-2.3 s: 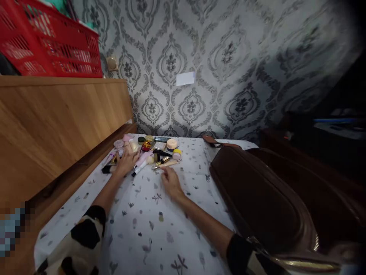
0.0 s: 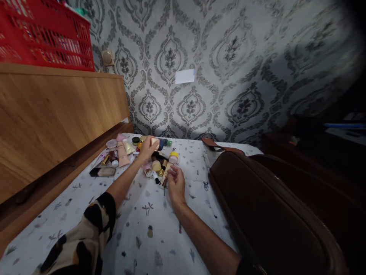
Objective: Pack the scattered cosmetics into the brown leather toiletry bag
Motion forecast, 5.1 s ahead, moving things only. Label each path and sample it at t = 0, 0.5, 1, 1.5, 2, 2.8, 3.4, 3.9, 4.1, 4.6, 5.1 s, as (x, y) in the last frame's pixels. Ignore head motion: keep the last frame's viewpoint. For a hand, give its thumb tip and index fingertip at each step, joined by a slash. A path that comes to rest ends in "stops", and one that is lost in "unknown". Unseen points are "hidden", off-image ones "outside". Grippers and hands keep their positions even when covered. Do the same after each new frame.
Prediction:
peach jar with navy lid: (157, 144) (138, 168) (139, 172) (137, 176) (140, 179) (142, 181) (146, 180) (145, 180) (144, 182) stops
left hand: (157, 141)/(156, 140) (139, 164)/(137, 164) (143, 170)/(143, 165) (143, 184)/(142, 169) (146, 188)/(147, 173) (142, 193)/(145, 174) (144, 189)/(146, 172) (142, 188)/(146, 171) (141, 188)/(146, 172) (142, 186)/(147, 168) (107, 214)/(110, 199)
right hand: (169, 175)/(169, 167) (151, 181)/(148, 176) (156, 182)/(151, 174) (147, 181)/(147, 170) (146, 183)/(147, 170) (146, 188)/(146, 171) (146, 188)/(147, 174) (146, 186)/(146, 172) (145, 187)/(147, 173) (144, 187)/(147, 172) (140, 187)/(145, 173)

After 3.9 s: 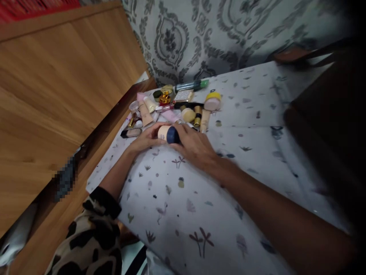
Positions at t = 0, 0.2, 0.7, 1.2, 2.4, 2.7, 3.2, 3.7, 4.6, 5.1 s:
left hand: (166, 144)/(171, 126) (166, 144)/(172, 127) (168, 142)/(172, 123) (136, 168)/(138, 156) (160, 121)/(169, 128) stops
right hand: (172, 142)/(172, 127) (172, 143)/(172, 128) (171, 142)/(173, 127) (166, 144)/(170, 128) (164, 141)/(171, 125) (164, 145)/(169, 125) (164, 139)/(169, 126) (165, 134)/(171, 129) (167, 137)/(171, 118) (166, 138)/(171, 120)

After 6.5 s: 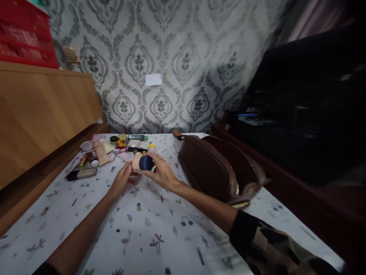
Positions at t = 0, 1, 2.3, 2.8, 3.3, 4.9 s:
peach jar with navy lid: (144, 163) (222, 140) hidden hidden hidden hidden
left hand: (134, 164)/(138, 163) (189, 173)/(191, 161) (208, 176)/(234, 168) (209, 175)/(228, 168) (149, 164)/(154, 155) (125, 141)/(122, 138)
right hand: (142, 171)/(144, 154) (217, 146)/(221, 136) unknown

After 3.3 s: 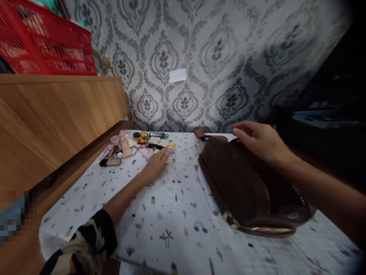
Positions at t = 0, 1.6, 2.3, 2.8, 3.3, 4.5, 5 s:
frosted jar with gold lid: (144, 134) (145, 136) (142, 143) (141, 147) hidden (138, 153) (137, 156)
amber jar with shiny gold lid: (142, 141) (143, 143) (135, 149) (133, 154) hidden hidden hidden
pink tube with silver cap: (146, 153) (146, 153) (146, 153) (150, 157) (148, 158) (152, 160) (153, 160)
red lip gloss tube: (141, 146) (141, 146) (135, 161) (129, 165) stops
left hand: (165, 162)/(171, 154) (146, 138)/(143, 135) (139, 145)/(143, 142) (139, 150)/(144, 144) unknown

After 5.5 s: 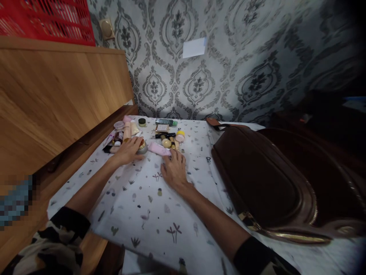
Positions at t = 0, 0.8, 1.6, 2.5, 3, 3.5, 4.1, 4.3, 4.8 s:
frosted jar with gold lid: (142, 147) (147, 154) (158, 168) (167, 175) (167, 178) (168, 172) (171, 182) (173, 183) (182, 192)
left hand: (142, 154)/(144, 138) (148, 155)/(151, 143) (156, 157)/(159, 152) (166, 163)/(168, 154) (170, 169)/(172, 156) (174, 189)/(171, 158) (174, 200)/(174, 162) (175, 197)/(177, 168) (184, 204)/(186, 177)
right hand: (163, 164)/(164, 158) (163, 163)/(162, 157) (154, 173)/(156, 158) unknown

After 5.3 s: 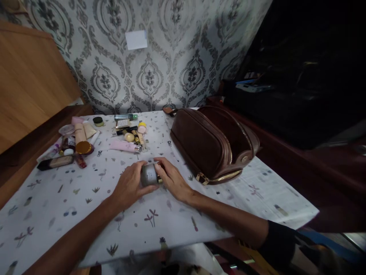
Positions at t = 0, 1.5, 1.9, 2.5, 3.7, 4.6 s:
frosted jar with gold lid: (150, 174) (151, 170) (149, 166) (148, 163) stops
left hand: (156, 184)/(148, 167) (148, 148)/(153, 156) unknown
right hand: (155, 165)/(152, 161) (149, 168)/(152, 169) (150, 163)/(149, 164) (148, 164)/(147, 153) (149, 165)/(151, 148) (147, 169)/(148, 150)

